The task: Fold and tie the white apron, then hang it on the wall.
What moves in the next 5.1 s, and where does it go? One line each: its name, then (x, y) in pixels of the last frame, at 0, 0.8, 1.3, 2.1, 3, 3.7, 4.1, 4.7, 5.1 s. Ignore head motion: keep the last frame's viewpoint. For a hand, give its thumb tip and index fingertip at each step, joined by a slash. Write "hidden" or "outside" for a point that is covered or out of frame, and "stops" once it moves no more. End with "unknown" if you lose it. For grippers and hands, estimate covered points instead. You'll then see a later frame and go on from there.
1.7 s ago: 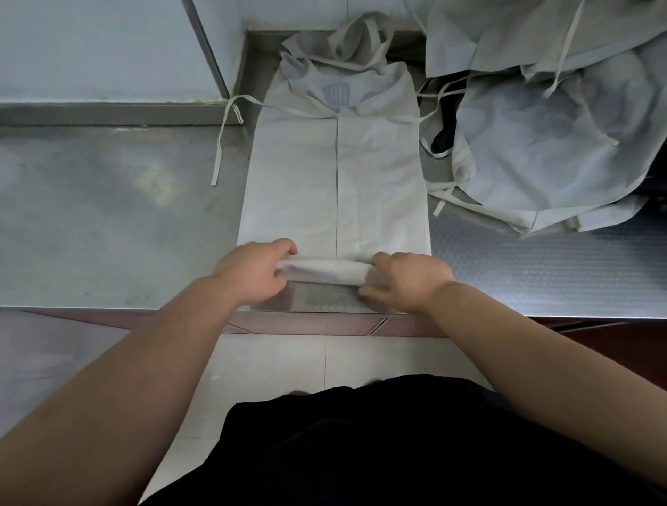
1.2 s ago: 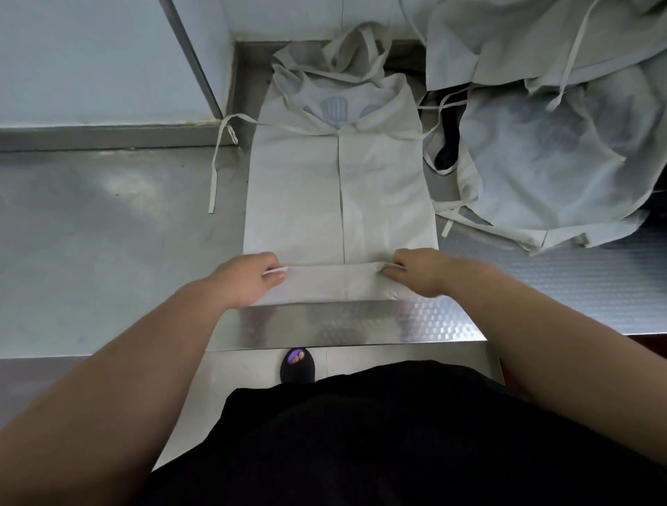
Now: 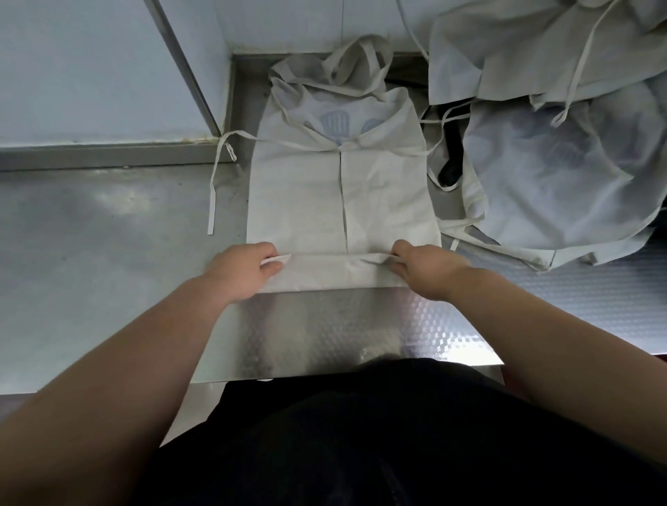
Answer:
white apron with COOKING print: (342, 193) (342, 195) (344, 198) (343, 213) (348, 213) (352, 215) (351, 222) stops
left hand: (279, 261)/(274, 262) (302, 288)/(309, 276) (289, 267)/(285, 253) (302, 277)/(286, 280) (312, 268)/(298, 275) (322, 275)/(307, 277) (305, 273)/(312, 249) (311, 272)/(304, 257) (296, 272)/(287, 265)
right hand: (390, 261)/(400, 259) (373, 290)/(380, 273) (398, 272)/(394, 256) (380, 280)/(391, 276) (382, 272)/(394, 266) (380, 273)/(395, 268) (398, 279)/(388, 252) (390, 261)/(389, 255) (400, 266)/(426, 289)

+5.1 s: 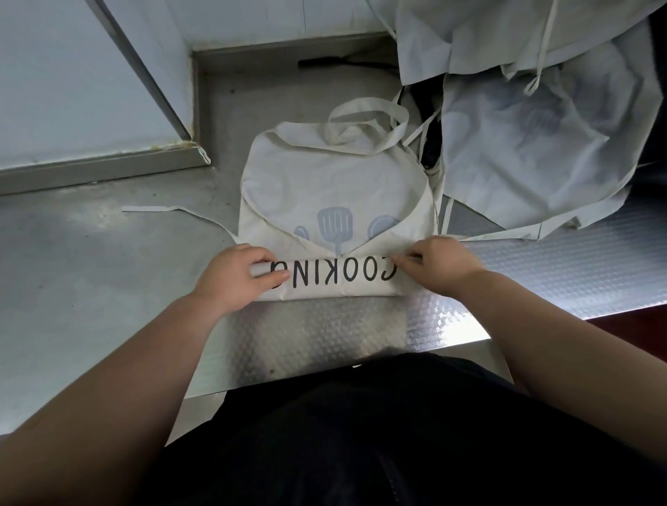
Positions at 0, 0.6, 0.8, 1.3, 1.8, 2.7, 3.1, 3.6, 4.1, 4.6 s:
white apron with COOKING print: (336, 216) (338, 217) (338, 217) (338, 215) (340, 199) (321, 218) (314, 251) (312, 259) (308, 260) (308, 254)
left hand: (287, 271)/(278, 265) (266, 260)/(253, 259) (265, 256)/(247, 258) (300, 309)/(285, 266) (277, 228)/(269, 215) (265, 240)/(258, 240) (269, 292)/(283, 267) (282, 281)/(277, 276) (272, 267)/(251, 218) (272, 269)/(240, 201)
right hand: (391, 253)/(420, 273) (408, 256)/(429, 259) (423, 254)/(430, 255) (367, 297)/(388, 259) (405, 241)/(392, 223) (368, 249)/(376, 249) (351, 278)/(344, 245) (344, 271)/(361, 265) (347, 252)/(358, 223) (345, 226)/(381, 179)

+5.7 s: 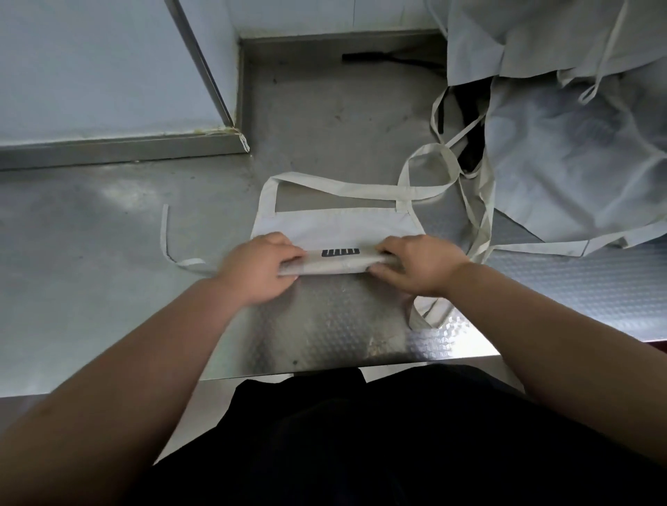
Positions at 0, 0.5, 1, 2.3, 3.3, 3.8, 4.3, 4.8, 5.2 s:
white apron with COOKING print: (340, 246) (338, 231) (340, 229) (351, 231) (339, 232) (337, 225) (332, 224) (345, 227) (350, 229)
left hand: (304, 276)/(305, 250) (283, 212)/(269, 215) (339, 262)/(333, 220) (306, 248)/(315, 235) (313, 249)/(319, 232) (331, 232)/(335, 226) (331, 211)/(332, 209) (336, 214)/(341, 218) (343, 219)/(347, 228)
right hand: (370, 262)/(378, 246) (402, 218)/(403, 209) (354, 236)/(357, 209) (369, 235)/(376, 214) (368, 237)/(366, 215) (337, 239)/(338, 213) (336, 228)/(335, 233) (347, 224)/(354, 234) (350, 219)/(357, 232)

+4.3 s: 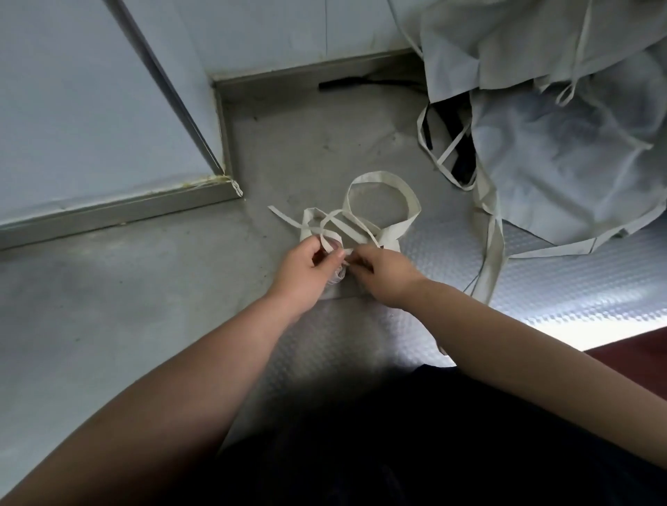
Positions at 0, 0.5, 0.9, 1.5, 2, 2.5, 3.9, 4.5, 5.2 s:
white apron with COOKING print: (345, 261) (359, 263) (365, 264) (359, 270) (354, 273) (360, 272) (359, 286) (359, 287) (346, 256)
left hand: (342, 248)/(343, 246) (348, 249)/(354, 255) (354, 253)/(362, 264) (357, 255)/(368, 262) (355, 255)/(361, 249) (347, 263)/(346, 279) (329, 305)/(329, 288) (347, 329)/(325, 294) (325, 275)/(321, 260)
right hand: (349, 264)/(348, 268) (361, 259)/(371, 269) (364, 254)/(375, 267) (354, 250)/(361, 270) (353, 254)/(362, 270) (371, 266)/(389, 267) (390, 278)/(383, 271) (396, 292)/(391, 263) (378, 248)/(380, 243)

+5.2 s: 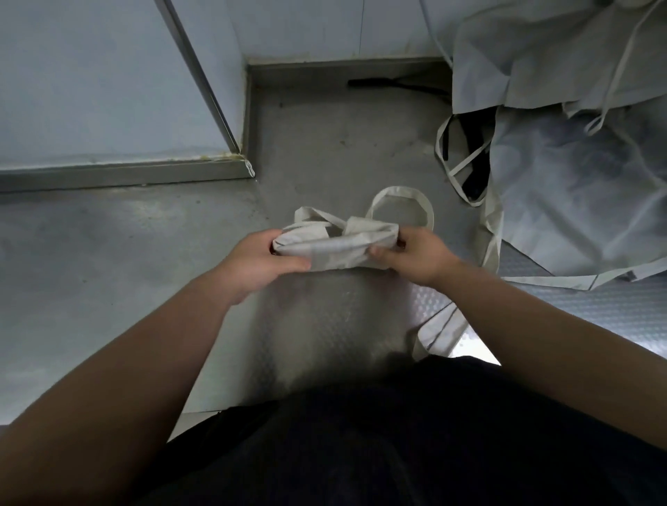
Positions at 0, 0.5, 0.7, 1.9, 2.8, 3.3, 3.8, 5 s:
white apron with COOKING print: (337, 246) (328, 214) (323, 207) (332, 135) (327, 299) (318, 274) (319, 301) (318, 308)
left hand: (312, 260)/(311, 246) (317, 209)/(290, 191) (324, 207)/(282, 188) (321, 125)/(306, 108) (309, 270)/(317, 269) (305, 255)/(313, 256) (309, 275)/(320, 265) (313, 283)/(314, 277)
right hand: (369, 245)/(374, 241) (348, 193)/(363, 205) (337, 186)/(355, 195) (330, 127)/(354, 115) (358, 284)/(326, 275) (343, 269)/(318, 258) (306, 257)/(323, 286) (316, 277)/(302, 271)

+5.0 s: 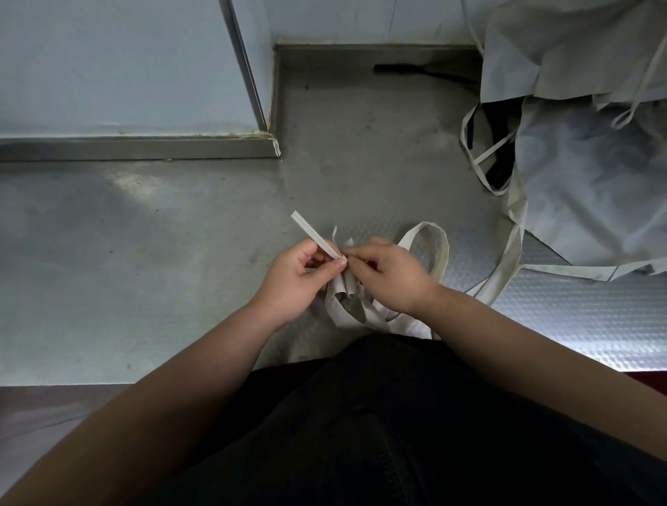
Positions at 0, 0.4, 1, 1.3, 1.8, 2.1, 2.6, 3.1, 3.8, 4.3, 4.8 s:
white apron with COOKING print: (347, 287) (350, 286) (351, 284) (348, 283) (346, 284) (349, 277) (348, 270) (345, 272) (341, 270) (347, 286) (350, 291)
left hand: (343, 262)/(345, 255) (344, 261)/(349, 255) (342, 252)/(343, 254) (344, 248)/(345, 254) (340, 245)/(347, 247) (334, 244)/(338, 249) (322, 244)/(326, 248) (322, 245)/(331, 253) (316, 247)/(316, 250) (346, 240)/(354, 245) (348, 254)/(344, 252)
right hand: (346, 257)/(331, 250) (347, 258)/(349, 254) (348, 255)/(359, 272) (347, 263)/(353, 268) (347, 254)/(335, 246) (363, 234)/(358, 241) (378, 226)/(370, 241) (362, 231)/(356, 244) (377, 241)/(364, 251) (341, 234)/(342, 236) (349, 236)/(360, 259)

